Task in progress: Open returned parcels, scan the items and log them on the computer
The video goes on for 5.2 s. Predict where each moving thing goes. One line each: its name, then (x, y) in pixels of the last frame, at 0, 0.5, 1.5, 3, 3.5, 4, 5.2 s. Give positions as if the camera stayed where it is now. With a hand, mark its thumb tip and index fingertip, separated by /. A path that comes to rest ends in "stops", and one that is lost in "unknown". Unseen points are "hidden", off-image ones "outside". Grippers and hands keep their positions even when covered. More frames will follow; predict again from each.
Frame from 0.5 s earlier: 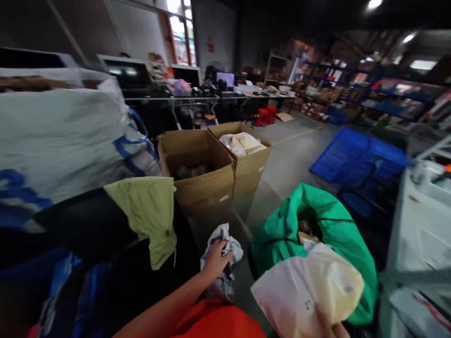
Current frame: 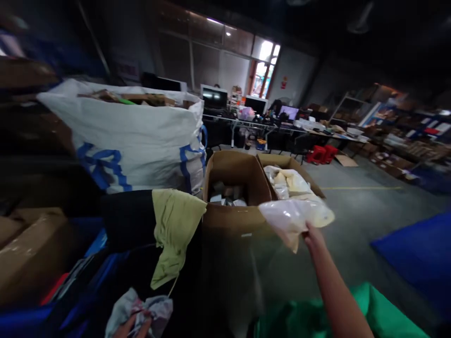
white mailer bag with red print: (140, 315) outside outside hidden hidden hidden hidden
left hand: (170, 289)/(165, 294) outside unknown
right hand: (303, 216)/(300, 219) (204, 234)/(203, 231) outside unknown

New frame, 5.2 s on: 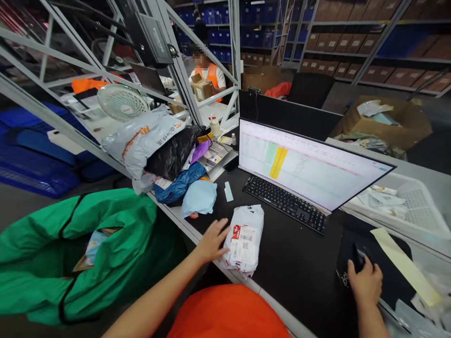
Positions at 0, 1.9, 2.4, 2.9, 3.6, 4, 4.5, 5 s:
small orange parcel: (204, 178) (201, 193) (196, 194) stops
teal parcel: (180, 183) (180, 183) (186, 181) (187, 184) (214, 206) (219, 202) stops
small dark gray parcel: hidden hidden hidden (169, 196) (169, 196) (179, 192) (159, 206) (163, 214)
left hand: (227, 247)/(230, 227) (198, 204)/(189, 197) (178, 197)/(169, 184) (168, 195)/(173, 193) (186, 230)/(184, 217) (182, 204)/(168, 190) (157, 223)/(144, 205) (166, 239)/(142, 218)

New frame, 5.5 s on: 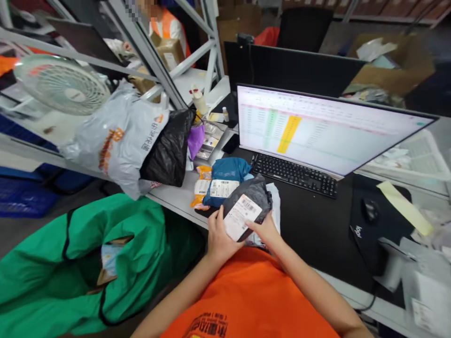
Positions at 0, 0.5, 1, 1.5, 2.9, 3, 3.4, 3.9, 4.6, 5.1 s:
white parcel with red label: (273, 208) (273, 208) (273, 208) (264, 216) (258, 215) (260, 216) (260, 216) (254, 228) hidden hidden
small dark gray parcel: (247, 209) (279, 215) (278, 218) (197, 214) (179, 196) stops
large white mailer with orange logo: (118, 138) (118, 138) (118, 138) (118, 138) (113, 140) (109, 133) (38, 106) (174, 210) (267, 235) (264, 233)
left hand: (242, 233)/(219, 204) (267, 226)/(262, 209) (267, 225)/(264, 220) (183, 233)/(183, 226) (128, 151)/(124, 145) (114, 150)/(115, 143) outside unknown
right hand: (250, 223)/(262, 201) (286, 216)/(288, 208) (288, 221)/(287, 213) (265, 226)/(265, 219) (251, 226)/(252, 221) (254, 229)/(255, 224) (255, 230)/(256, 225) (238, 224)/(232, 195) (294, 256)/(287, 239) (319, 206)/(320, 202)

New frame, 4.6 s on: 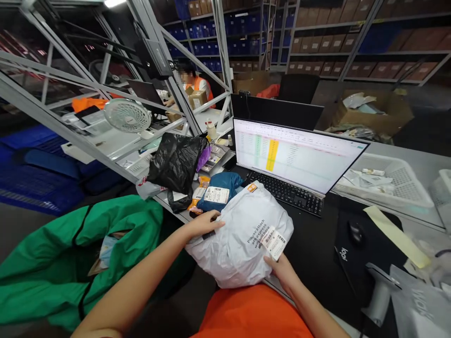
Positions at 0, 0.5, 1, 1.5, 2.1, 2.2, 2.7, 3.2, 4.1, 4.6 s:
gray barcode scanner: (381, 289) (381, 289) (381, 289) (381, 289) (381, 289) (381, 289) (382, 281) (312, 255) (382, 290) (382, 290)
large white mailer with orange logo: (243, 235) (250, 236) (250, 228) (249, 232) (252, 228) (254, 227) (259, 226) (265, 229) (263, 231) (259, 229)
thin black utility knife: (345, 272) (345, 272) (345, 272) (345, 272) (345, 272) (345, 272) (345, 272) (345, 272) (336, 259) (336, 252)
left hand: (224, 225)/(221, 215) (226, 231)/(224, 230) (220, 226)/(220, 225) (221, 233)/(216, 229) (218, 225)/(221, 225) (222, 223)/(225, 223) (228, 213)/(230, 214) (231, 215)/(233, 216) (234, 222)/(231, 219) (228, 221)/(230, 221)
right hand: (264, 256)/(264, 244) (300, 220)/(303, 218) (296, 214)/(296, 204) (302, 222)/(305, 210) (308, 226)/(311, 215) (319, 239)/(325, 230) (366, 279)/(365, 281) (307, 274)/(307, 270) (339, 268)/(343, 266) (333, 252)/(334, 246)

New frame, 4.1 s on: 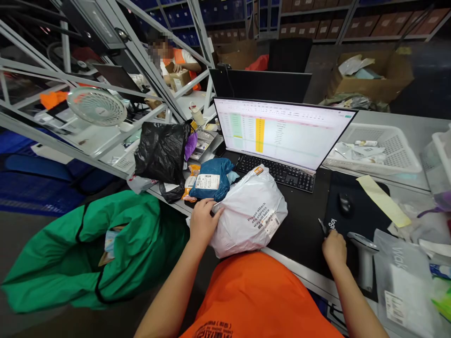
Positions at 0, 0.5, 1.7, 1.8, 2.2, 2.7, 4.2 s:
large white mailer with orange logo: (247, 212) (244, 210) (239, 214) (236, 212) (243, 217) (244, 211) (271, 223)
thin black utility knife: (323, 228) (322, 223) (315, 215) (315, 215) (315, 215) (315, 215) hidden
cream item pouch with black lettering: hidden hidden (237, 197) (237, 197) (237, 197) (248, 211) (322, 230)
left hand: (221, 206)/(219, 203) (215, 206)/(217, 206) (224, 194)/(223, 197) (213, 190)/(214, 193) (198, 177)/(198, 181) (230, 261)/(217, 255) (280, 258)/(286, 228)
right hand: (325, 236)/(330, 234) (319, 223)/(321, 217) (237, 218)/(238, 208) (238, 219)/(243, 218) (269, 260)/(277, 267) (235, 229)/(219, 217) (384, 227)/(394, 207)

